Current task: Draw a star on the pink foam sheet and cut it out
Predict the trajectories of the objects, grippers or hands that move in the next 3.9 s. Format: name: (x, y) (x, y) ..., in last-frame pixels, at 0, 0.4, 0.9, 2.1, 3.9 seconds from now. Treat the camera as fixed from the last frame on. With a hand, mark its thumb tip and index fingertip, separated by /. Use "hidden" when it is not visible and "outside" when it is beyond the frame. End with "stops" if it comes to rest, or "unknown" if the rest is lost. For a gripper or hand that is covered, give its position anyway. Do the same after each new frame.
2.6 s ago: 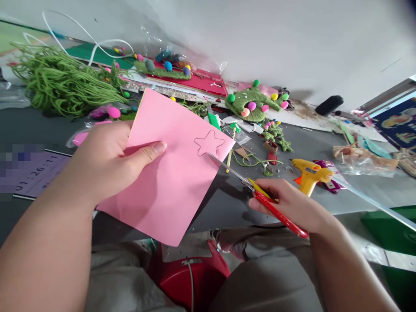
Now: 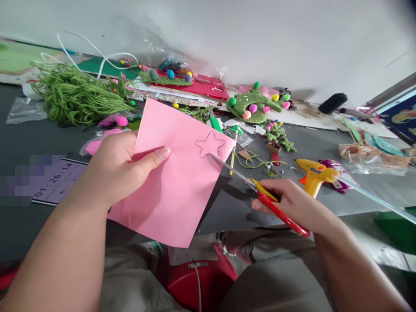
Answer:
red and yellow scissors: (256, 192) (257, 191) (257, 191) (258, 193) (261, 183)
right hand: (250, 208)/(272, 205) (249, 208)/(273, 205) (248, 207)/(276, 204) (249, 209)/(272, 207) (268, 183)/(256, 209)

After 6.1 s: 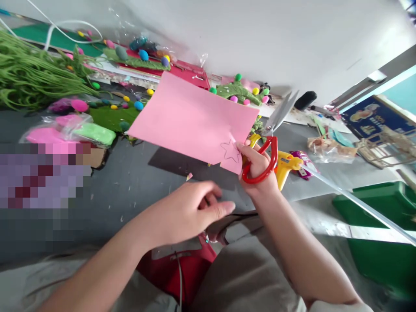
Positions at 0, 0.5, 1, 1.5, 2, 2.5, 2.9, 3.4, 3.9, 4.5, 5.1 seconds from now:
pink foam sheet: (195, 121) (180, 117) (186, 110) (96, 55) (77, 32) (99, 50) (99, 50) (100, 51) stops
red and yellow scissors: (266, 140) (262, 148) (270, 146) (245, 166) (240, 176) (234, 175) stops
left hand: (231, 211)/(225, 201) (196, 145)/(189, 144) (183, 141)/(183, 145) (137, 111)/(130, 126) (130, 104)/(128, 122) (144, 111)/(139, 123) stops
right hand: (236, 144)/(244, 145) (227, 153)/(236, 157) (234, 152)/(244, 156) (237, 171)/(238, 185) (231, 187)/(244, 194) (220, 191)/(242, 192) stops

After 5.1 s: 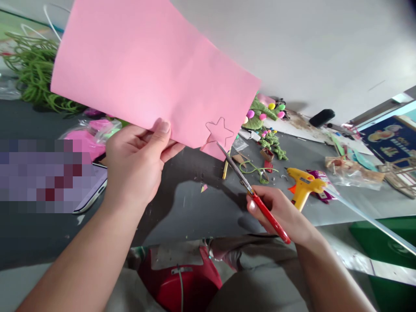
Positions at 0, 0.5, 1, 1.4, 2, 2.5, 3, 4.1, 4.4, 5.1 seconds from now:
left hand: (178, 124)/(172, 134) (179, 125)/(172, 133) (178, 124)/(170, 133) (173, 121)/(167, 130) (180, 125)/(173, 133) (182, 125)/(174, 131) (177, 125)/(173, 128) (180, 125)/(175, 128) (181, 125)/(174, 128) (178, 124)/(173, 124)

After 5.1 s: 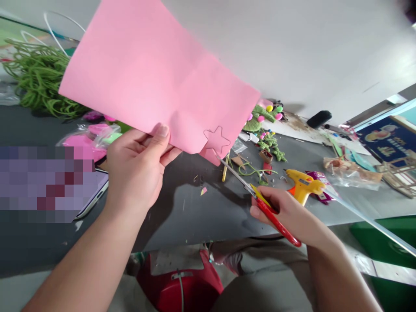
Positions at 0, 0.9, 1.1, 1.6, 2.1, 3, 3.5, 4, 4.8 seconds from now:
pink foam sheet: (157, 82) (199, 109) (195, 120) (184, 127) (182, 123) (182, 118) (157, 105) (94, 71) (81, 73)
red and yellow scissors: (257, 198) (219, 194) (219, 194) (219, 194) (219, 194) (219, 194) (218, 191) (231, 182) (225, 199)
left hand: (177, 128)/(172, 128) (201, 144)/(195, 148) (203, 149)/(200, 148) (221, 162)/(211, 152) (220, 160)/(209, 155) (218, 158)/(208, 148) (210, 152)/(201, 147) (180, 136)/(168, 135) (170, 120)/(152, 113)
right hand: (245, 214)/(261, 212) (233, 162)/(226, 165) (231, 159)/(226, 168) (212, 175)/(212, 177) (209, 180)/(209, 179) (237, 160)/(234, 151) (231, 190)/(229, 182) (241, 198)/(242, 188) (221, 226)/(225, 222)

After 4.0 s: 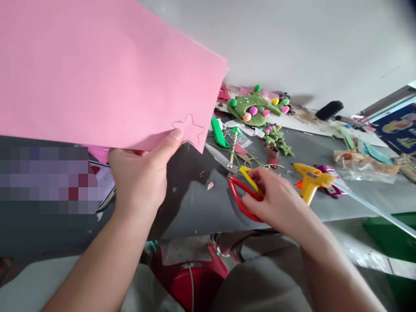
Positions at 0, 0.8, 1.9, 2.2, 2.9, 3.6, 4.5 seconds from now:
pink foam sheet: (107, 74) (96, 76) (112, 90) (118, 96) (203, 128) (211, 195) (198, 189)
red and yellow scissors: (237, 176) (231, 191) (229, 195) (228, 194) (258, 190) (291, 185) (285, 253)
left hand: (188, 131)/(176, 131) (178, 116)/(161, 111) (181, 121)/(165, 120) (177, 120)/(161, 120) (234, 158)/(224, 150) (205, 267)/(230, 233) (221, 252)/(222, 211)
right hand: (247, 191)/(248, 181) (229, 215)/(232, 213) (222, 201)/(225, 208) (221, 202)/(225, 209) unknown

